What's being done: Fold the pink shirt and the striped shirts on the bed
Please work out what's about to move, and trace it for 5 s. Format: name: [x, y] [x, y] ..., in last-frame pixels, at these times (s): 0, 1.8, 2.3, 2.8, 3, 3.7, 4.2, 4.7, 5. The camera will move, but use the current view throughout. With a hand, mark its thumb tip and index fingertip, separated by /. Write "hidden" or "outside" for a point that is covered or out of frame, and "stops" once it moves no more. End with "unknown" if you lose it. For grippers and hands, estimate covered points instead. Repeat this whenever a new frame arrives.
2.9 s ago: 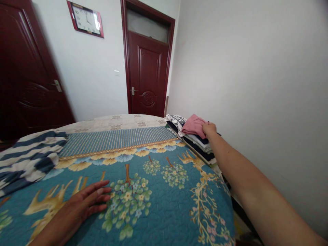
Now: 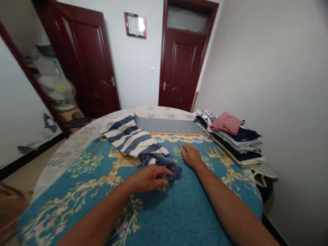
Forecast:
blue and white striped shirt: [138, 143] [169, 151] [172, 152] [159, 151] [158, 150] [151, 147] [147, 149] [148, 146] [149, 149]
left hand: [169, 183]/[174, 177] [130, 149]/[130, 147] [139, 153]/[138, 153] [114, 139]/[111, 136] [133, 144]/[130, 142] [156, 153]/[157, 156] [137, 148]/[138, 147] [158, 162]/[157, 161] [148, 147]/[148, 152]
right hand: [182, 149]/[181, 145] [194, 144]/[193, 144] unknown

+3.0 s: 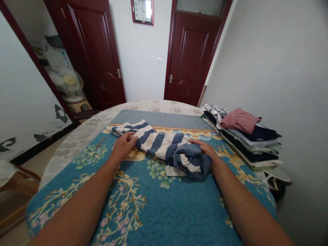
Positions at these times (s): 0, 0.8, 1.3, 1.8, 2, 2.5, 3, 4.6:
blue and white striped shirt: [163, 145] [157, 141] [152, 143] [153, 141] [154, 144] [151, 147] [156, 148] [131, 150]
left hand: [137, 138]/[135, 135] [161, 149]/[161, 151] [142, 142]/[142, 141] [162, 157]/[161, 156] [153, 142]/[153, 147] [120, 129]/[122, 121] [120, 134]/[122, 126] unknown
right hand: [193, 147]/[188, 142] [190, 143]/[184, 134] [177, 155]/[173, 149] [179, 149]/[174, 147] [181, 152]/[175, 148] [196, 143]/[192, 142] [210, 134]/[211, 133] [154, 140]/[153, 135]

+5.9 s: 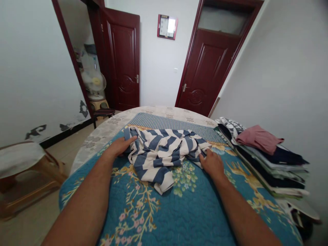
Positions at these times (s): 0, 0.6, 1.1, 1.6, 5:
blue and white striped shirt: [164, 150] [163, 149] [165, 150] [173, 146] [165, 146]
left hand: [137, 138]/[131, 143] [123, 130]/[119, 125] [139, 138]/[139, 146] unknown
right hand: [201, 154]/[206, 150] [202, 157]/[202, 156] [195, 161]/[197, 158] [228, 151]/[228, 149] [224, 158]/[226, 162]

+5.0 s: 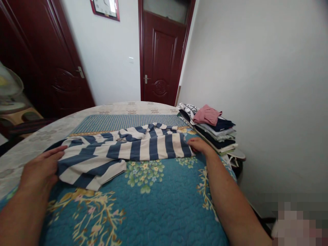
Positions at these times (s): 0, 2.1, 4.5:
blue and white striped shirt: [126, 149] [134, 149] [139, 151]
left hand: [70, 151]/[66, 145] [79, 154]/[74, 146] [82, 157]/[77, 154]
right hand: [186, 141]/[188, 143] [204, 135]/[205, 136] [194, 142]/[195, 143]

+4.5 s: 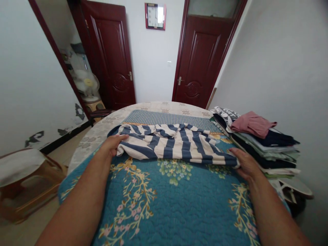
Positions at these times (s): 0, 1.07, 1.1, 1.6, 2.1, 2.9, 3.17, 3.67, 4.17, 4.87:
blue and white striped shirt: [172, 145] [167, 132] [167, 124] [175, 93] [166, 136] [171, 141] [171, 144] [172, 145] [167, 145] [166, 146]
left hand: [132, 138]/[129, 136] [136, 98]/[135, 97] [136, 98]/[135, 97] unknown

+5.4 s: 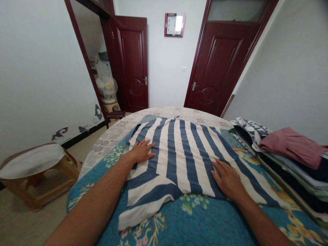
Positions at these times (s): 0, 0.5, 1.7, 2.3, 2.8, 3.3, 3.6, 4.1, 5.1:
blue and white striped shirt: [179, 157] [179, 157] [181, 160] [183, 152] [183, 152] [190, 148] [186, 143] [187, 142] [181, 144]
left hand: [155, 156]/[155, 144] [153, 134]/[154, 129] [132, 134]/[131, 137] [148, 137]/[146, 130] [162, 167]/[165, 155] [173, 164]/[175, 159] [182, 164]/[183, 157] stops
right hand: [213, 171]/[212, 163] [212, 171]/[211, 162] [213, 172]/[212, 163] [213, 171]/[211, 162] [230, 166]/[233, 161] [251, 167]/[250, 168] [230, 167]/[226, 166] [233, 168]/[228, 167] [233, 144]/[235, 147]

